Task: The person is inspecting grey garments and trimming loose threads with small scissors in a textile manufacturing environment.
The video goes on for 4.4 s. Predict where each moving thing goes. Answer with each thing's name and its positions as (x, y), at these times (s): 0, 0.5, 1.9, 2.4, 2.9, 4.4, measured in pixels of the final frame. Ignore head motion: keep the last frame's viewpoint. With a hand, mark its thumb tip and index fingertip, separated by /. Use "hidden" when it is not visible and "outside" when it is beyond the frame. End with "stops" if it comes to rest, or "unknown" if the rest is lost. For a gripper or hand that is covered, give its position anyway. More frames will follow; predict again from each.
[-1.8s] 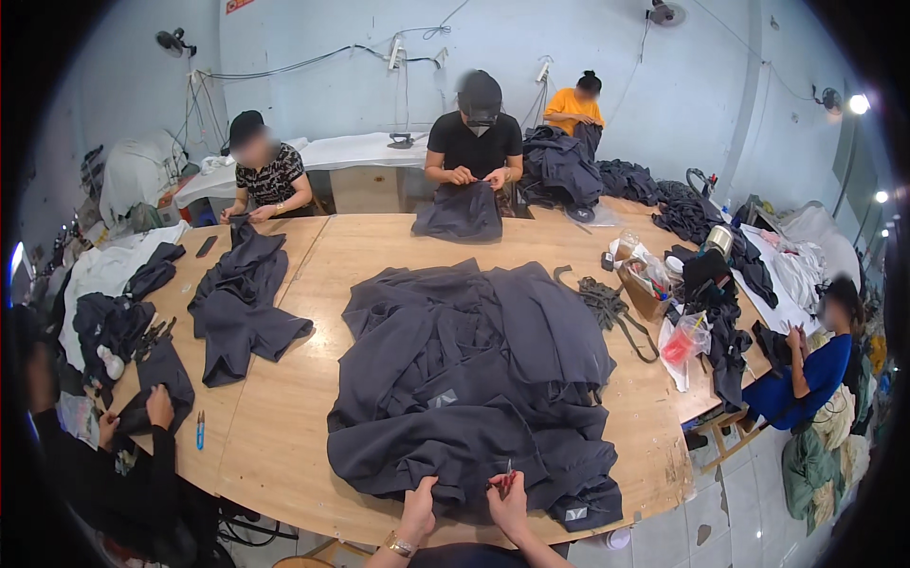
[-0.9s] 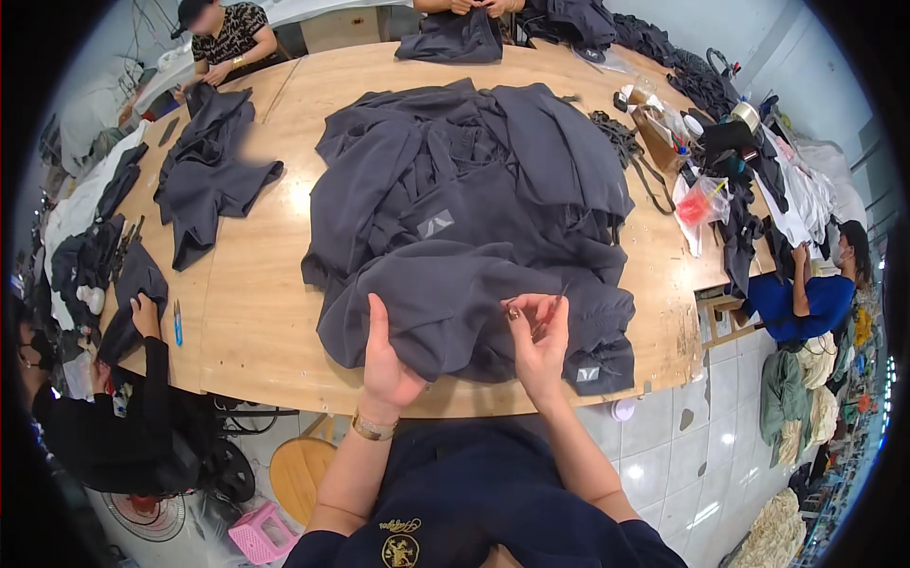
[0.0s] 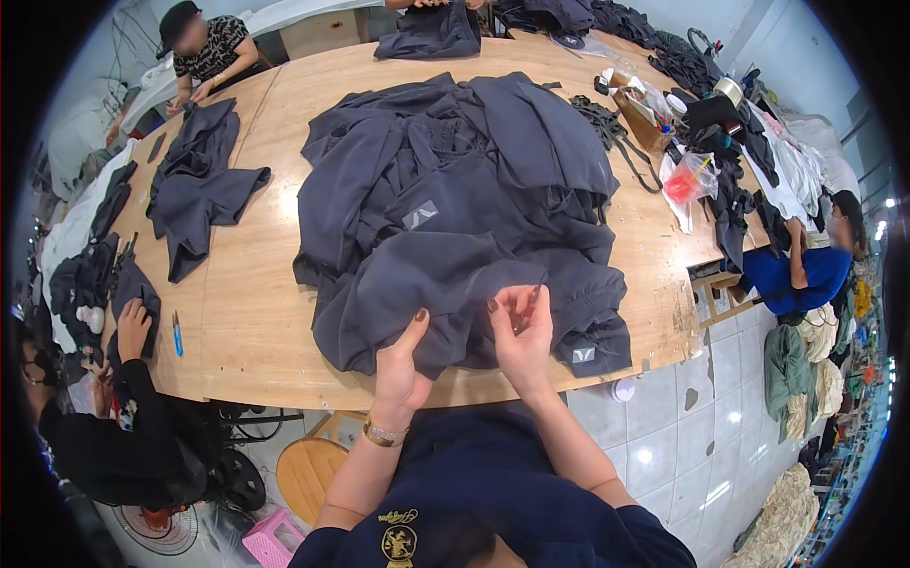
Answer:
small red thread snips: (523, 308) (465, 315) (534, 264) (552, 272) (525, 273) (475, 321)
left hand: (421, 311)/(426, 291) (411, 307)/(420, 289) (389, 296)/(398, 277) (388, 305)/(396, 287) (446, 323)/(443, 297) (427, 313)/(429, 294)
right hand: (489, 306)/(513, 311) (457, 327)/(480, 330) (485, 289)/(512, 286) (511, 290)/(530, 286) (489, 300)/(509, 291) (473, 334)/(494, 332)

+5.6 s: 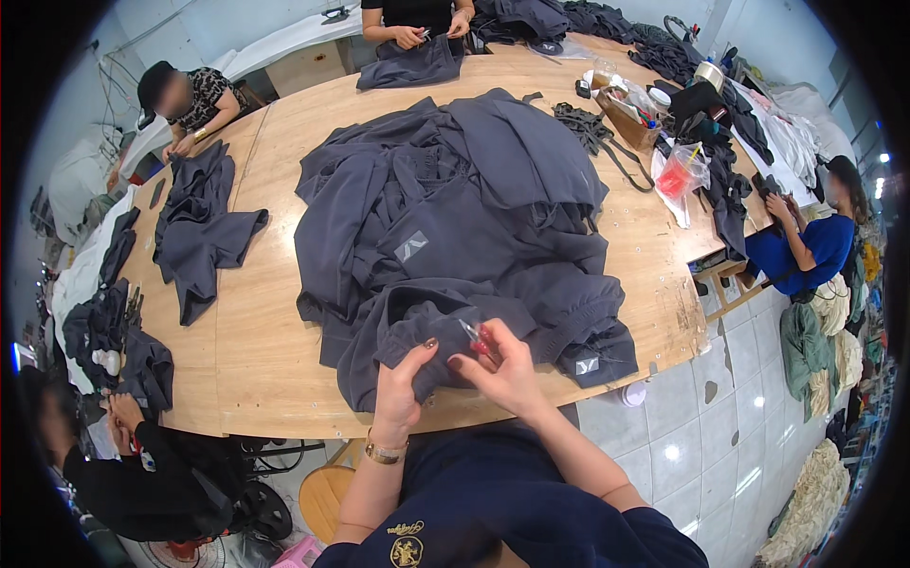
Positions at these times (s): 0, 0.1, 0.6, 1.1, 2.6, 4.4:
dark grey trousers: (472, 324) (472, 320) (471, 320) (472, 319) (452, 323) (438, 325)
small red thread snips: (476, 339) (473, 339) (482, 342) (480, 345) (481, 309) (473, 311)
left hand: (427, 345)/(431, 325) (435, 347)/(435, 328) (438, 349)/(435, 352) (444, 359)/(437, 356) (452, 366)/(438, 338) (463, 373)/(453, 348)
right hand: (458, 350)/(473, 342) (455, 347)/(463, 339) (474, 353)/(489, 350) (472, 361)/(494, 350) (460, 327)/(481, 314) (449, 334)/(469, 323)

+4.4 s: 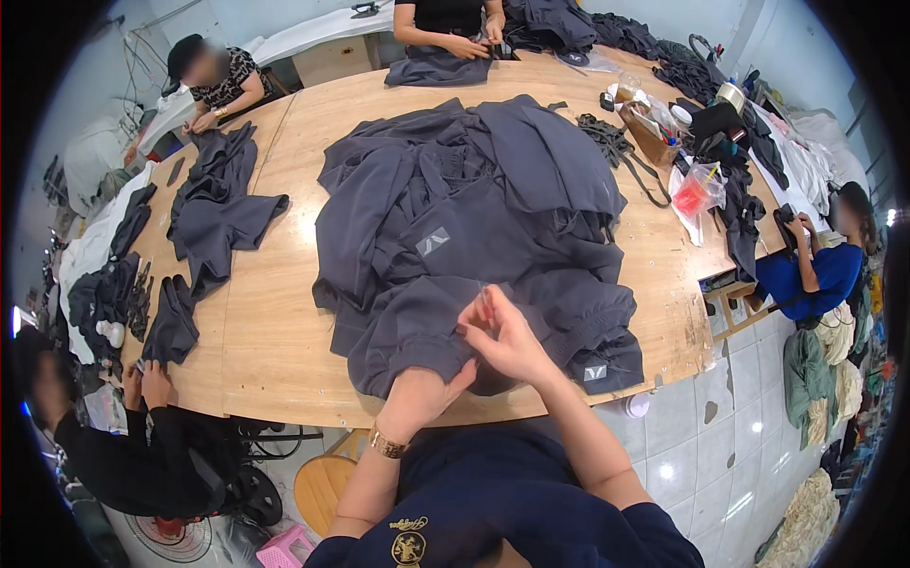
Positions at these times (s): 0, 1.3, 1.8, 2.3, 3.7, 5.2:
dark grey trousers: (452, 321) (423, 303) (493, 311) (490, 316) (495, 301) (495, 296)
small red thread snips: (489, 310) (563, 238) (598, 312) (576, 301) (489, 359) (481, 351)
left hand: (473, 370)/(466, 345) (228, 347)/(274, 309) (431, 372)/(428, 360) (381, 334)/(422, 316) (434, 354)/(439, 326) (461, 358)/(461, 337)
right hand: (463, 330)/(485, 321) (528, 247)/(544, 238) (577, 304)/(592, 313) (551, 306)/(567, 307) (474, 370)/(499, 366) (467, 352)/(474, 336)

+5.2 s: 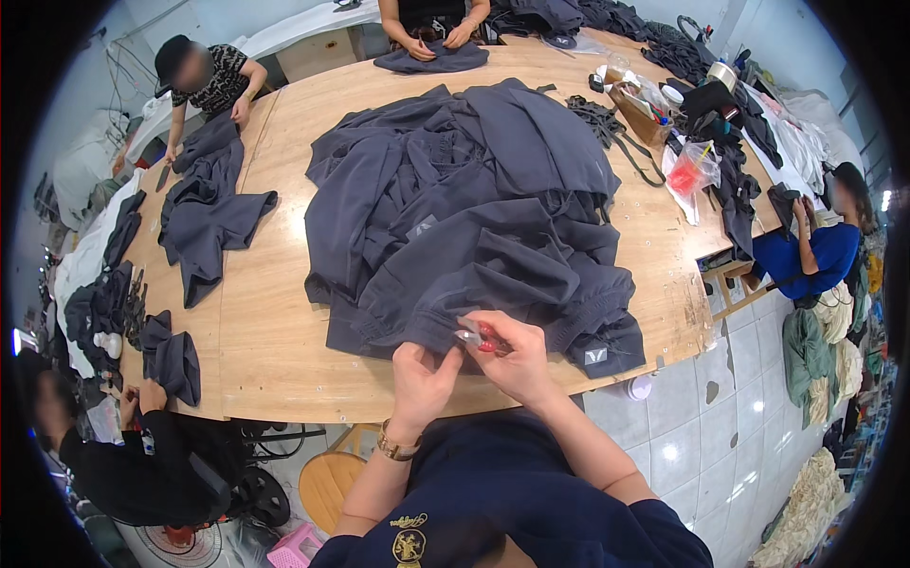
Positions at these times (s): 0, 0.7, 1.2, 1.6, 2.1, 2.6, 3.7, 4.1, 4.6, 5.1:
small red thread snips: (479, 338) (477, 340) (487, 316) (482, 322) (522, 295) (541, 272) (519, 298) (490, 319) (487, 318) (522, 299)
left hand: (459, 346)/(458, 324) (460, 339)/(460, 320) (451, 316)/(450, 299) (450, 318)/(449, 303) (429, 309)/(429, 302) (380, 307)/(388, 305) (455, 297)/(464, 304) (444, 295)/(457, 301) (450, 299)/(460, 306) (461, 313)/(462, 306)
right hand: (465, 339)/(471, 323) (472, 336)/(468, 317) (477, 328)/(488, 321) (471, 331)/(486, 326) (508, 302)/(516, 309) (527, 291)/(544, 280) (502, 307)/(518, 307) (480, 329)/(498, 323) (478, 328)/(499, 323) (499, 309)/(520, 307)

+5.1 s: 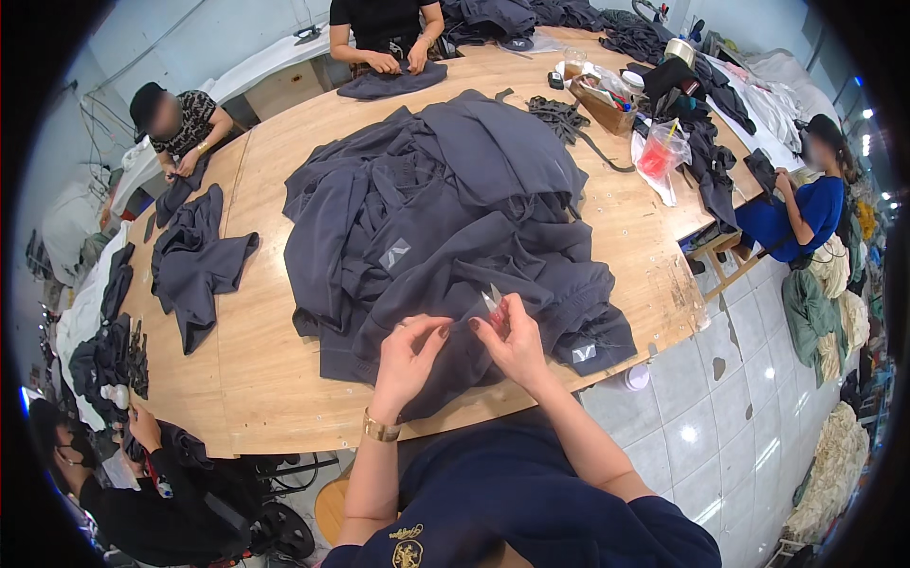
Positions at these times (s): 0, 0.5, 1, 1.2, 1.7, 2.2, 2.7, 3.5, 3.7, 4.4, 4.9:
dark grey trousers: (476, 294) (465, 313) (457, 314) (452, 308) (467, 307) (471, 302) stops
small red thread snips: (496, 308) (516, 304) (528, 304) (497, 336) (525, 336) (475, 358) (468, 344) (464, 346) (460, 347) (466, 342) (471, 339)
left hand: (438, 330)/(439, 323) (366, 381)/(366, 379) (382, 368)/(380, 356) (392, 367)/(391, 350) (406, 356)/(408, 339) (425, 352)/(427, 339) (413, 344)/(421, 331) stops
right hand: (475, 321)/(496, 316) (487, 317)/(508, 316) (518, 317)/(527, 305) (474, 343)/(487, 326) (483, 339)/(509, 339) (452, 365)/(469, 353) (460, 357)/(483, 348) (455, 358)/(482, 350) (451, 359)/(477, 352) unknown

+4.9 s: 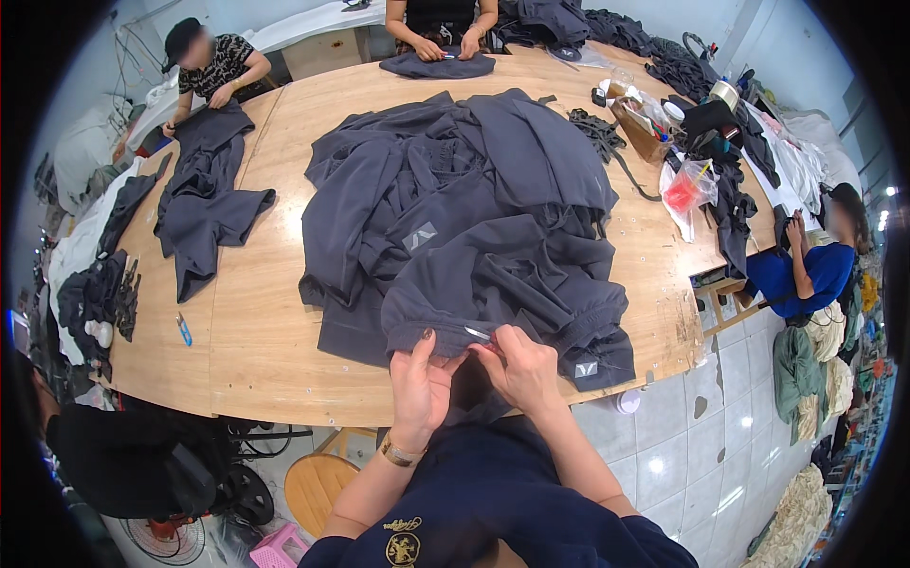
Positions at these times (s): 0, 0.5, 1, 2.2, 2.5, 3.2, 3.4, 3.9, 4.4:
small red thread snips: (486, 337) (509, 341) (500, 355) (509, 336) (481, 350) (471, 347) (465, 347) (474, 344) (486, 332)
left hand: (425, 334)/(438, 324) (429, 333)/(442, 324) (444, 340)/(453, 332) (425, 333)/(438, 324) (437, 336)/(446, 329) (395, 336)/(405, 319) (404, 336)/(420, 326) (417, 341)/(425, 325) (423, 340)/(430, 322)
right hand: (476, 348)/(499, 346) (486, 343)/(495, 337) (479, 359)/(483, 345) (477, 344)/(485, 339) (467, 347)/(464, 338) (462, 361)/(475, 346) (456, 358)/(476, 349) (462, 355)/(480, 345) (474, 344)/(487, 325)

